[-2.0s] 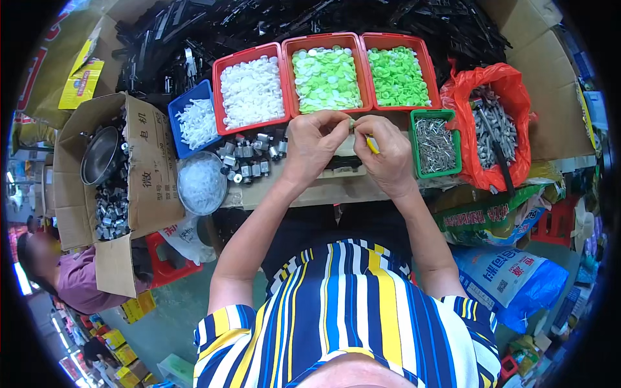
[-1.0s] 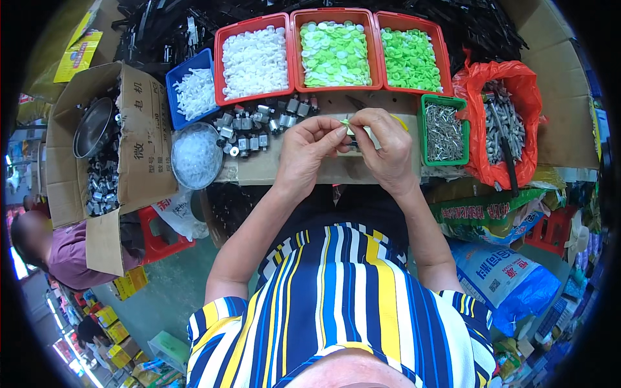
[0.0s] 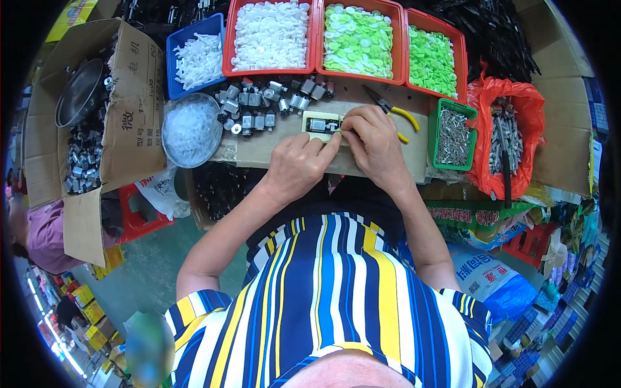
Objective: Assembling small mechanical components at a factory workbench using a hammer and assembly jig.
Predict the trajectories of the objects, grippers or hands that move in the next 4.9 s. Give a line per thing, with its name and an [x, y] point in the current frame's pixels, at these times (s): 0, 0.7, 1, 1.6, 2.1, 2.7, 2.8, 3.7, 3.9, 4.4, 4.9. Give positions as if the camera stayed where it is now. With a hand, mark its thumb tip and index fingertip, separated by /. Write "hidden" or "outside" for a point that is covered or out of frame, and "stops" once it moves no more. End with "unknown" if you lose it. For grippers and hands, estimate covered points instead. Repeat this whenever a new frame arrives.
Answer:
small green gear: hidden hidden hidden hidden [405, 58] [371, 84] [368, 84] [361, 106] [363, 109] [354, 107] [351, 112]
thin metal pin: hidden hidden hidden hidden [456, 121] [391, 93] [385, 92] [376, 103] [372, 102] [361, 103] [360, 108]
left hand: [326, 152]/[336, 135] [325, 152]/[335, 137] [351, 140]/[358, 123] [410, 57]/[407, 55] [421, 61]/[418, 55] [378, 87]/[379, 83] [374, 87]/[375, 81] [364, 106]/[369, 94] [364, 110]/[368, 93] [362, 115]/[364, 94] [359, 119]/[360, 98]
right hand: [347, 133]/[349, 128] [354, 150]/[350, 133] [453, 131]/[457, 126] [450, 135]/[452, 132] [457, 127]/[461, 125] [396, 105]/[401, 105] [391, 104]/[397, 104] [380, 115]/[385, 108] [378, 116]/[384, 111] [373, 121]/[378, 111] [368, 120]/[369, 110]

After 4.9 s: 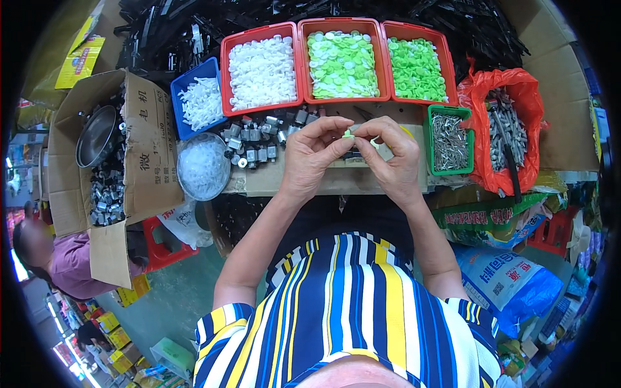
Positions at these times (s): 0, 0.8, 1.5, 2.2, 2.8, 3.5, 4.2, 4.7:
small green gear: [348, 134] [346, 148] [337, 152] [333, 150] [337, 151] [342, 152] stops
thin metal pin: [349, 131] [345, 151] hidden hidden hidden hidden hidden hidden
gray plastic shaft: hidden hidden hidden hidden hidden hidden [499, 113] [470, 118]
small white plastic link: hidden hidden hidden hidden hidden hidden [187, 59] [192, 79]
left hand: [350, 142]/[349, 121] [348, 162]/[344, 137] [333, 175]/[337, 159] [331, 172]/[338, 156] [327, 167]/[327, 149] [206, 78]/[199, 80] [188, 62]/[183, 59] [192, 87]/[190, 77]
right hand: [358, 141]/[357, 132] [356, 154]/[356, 149] [349, 158]/[352, 155] [357, 164]/[350, 150] [511, 127]/[516, 131] [519, 111]/[519, 114] [501, 111]/[503, 111] [475, 115]/[477, 111]

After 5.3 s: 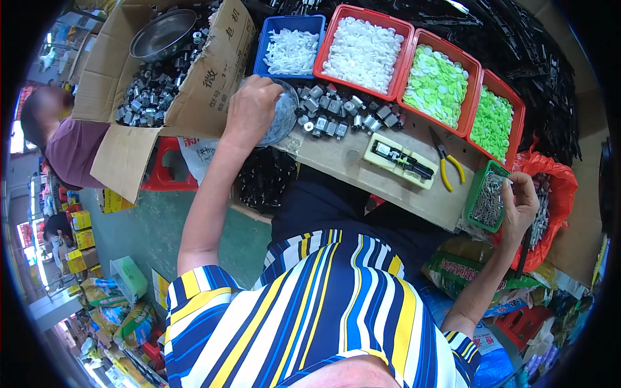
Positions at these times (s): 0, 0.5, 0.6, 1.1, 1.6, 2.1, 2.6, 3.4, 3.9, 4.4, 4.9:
gray plastic shaft: [506, 180] [503, 179] [502, 179] [407, 151] [400, 149] [411, 155] [418, 161] [419, 169] stops
small white plastic link: [290, 65] [287, 100] [288, 100] [331, 121] [376, 138] [397, 149] [404, 154] [407, 159] stops
left hand: [276, 96]/[277, 91] [281, 102]/[282, 96] [280, 100]/[281, 94] [324, 128]/[326, 116] [369, 142]/[372, 133] [390, 154]/[394, 140] [392, 160]/[398, 146] [394, 165]/[402, 151] [407, 167]/[411, 162] [406, 168]/[411, 161] [489, 291]/[520, 254]
right hand: [505, 181]/[508, 178] [503, 181]/[507, 177] [500, 180]/[504, 176] [416, 155]/[416, 144] [415, 155]/[412, 145] [425, 163]/[425, 153] [433, 168]/[433, 160] [431, 177]/[430, 171] [433, 181]/[434, 173] [444, 177]/[447, 167] [466, 63]/[467, 56]

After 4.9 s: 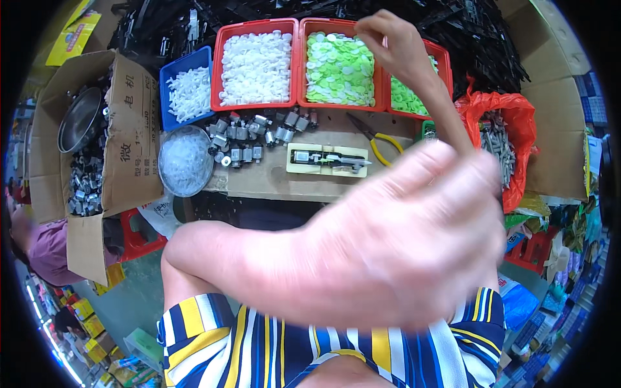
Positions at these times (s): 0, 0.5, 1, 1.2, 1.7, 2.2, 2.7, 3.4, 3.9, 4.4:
black plastic housing cover: hidden hidden hidden hidden hidden hidden hidden outside [321, 107] [317, 165]
long black plastic piece: hidden hidden [315, 3] [307, 3] [273, 4] outside outside hidden hidden hidden
left hand: [445, 275]/[470, 223] [470, 291]/[496, 215] [457, 269]/[473, 195] [438, 277]/[452, 200] [361, 212]/[362, 163] [297, 166]/[288, 134] [307, 174]/[303, 149] [295, 166]/[290, 143] [317, 142]/[320, 114] [310, 172]/[311, 171]
right hand: [361, 34]/[360, 26] [354, 1]/outside [336, 3]/outside [334, 3]/outside [269, 12]/[276, 5] outside outside outside [325, 111]/[324, 99] [341, 172]/[339, 148]

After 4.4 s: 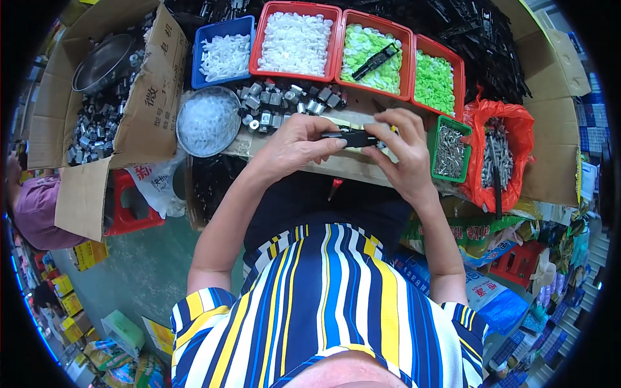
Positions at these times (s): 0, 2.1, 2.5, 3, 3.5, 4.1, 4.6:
small hammer with black handle: hidden [501, 157] [410, 165] [417, 165] [401, 161] [381, 146] [410, 161]
left hand: [344, 142]/[342, 144] [359, 169]/[355, 114] [364, 173]/[359, 118] [367, 174]/[361, 118] [366, 192]/[365, 150] [364, 189]/[366, 151] [342, 169]/[351, 140]
right hand: [369, 149]/[373, 125] [499, 160]/[500, 161] [408, 170]/[412, 167] [410, 165]/[416, 146] [400, 166]/[404, 150] [382, 157]/[385, 142] [394, 166]/[399, 151]

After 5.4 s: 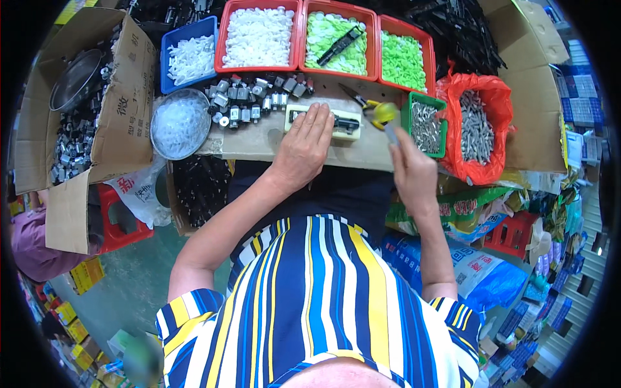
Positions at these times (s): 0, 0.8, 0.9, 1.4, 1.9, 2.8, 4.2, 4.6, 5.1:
yellow-handled pliers: [367, 104] [367, 104] [367, 104] [369, 101] [382, 108] [405, 158] [360, 143] [343, 155] [368, 109]
small hammer with black handle: [396, 144] [480, 130] [481, 128] [481, 145] stops
black plastic housing cover: [333, 121] [341, 123] [343, 115] [223, 117] [218, 138] [393, 212] [316, 152] [296, 159] [226, 175]
black housing with motor: [333, 123] [334, 123] [336, 116] [246, 113] [243, 122] [341, 151] [311, 145] [296, 157] [225, 175]
left hand: [322, 142]/[329, 114] [320, 131]/[333, 111] [321, 127]/[333, 107] [252, 110]/[246, 86] [265, 112]/[264, 110] [359, 160]/[360, 127] [326, 149]/[329, 138] [301, 165]/[303, 150] [230, 184]/[226, 167]
right hand: [390, 143]/[396, 125] [478, 129]/[487, 123] [478, 123]/[485, 118] [382, 118]/[383, 107] [391, 120]/[390, 120] [404, 172]/[396, 159] [373, 160]/[363, 144] [355, 167]/[348, 156] [378, 128]/[376, 115]

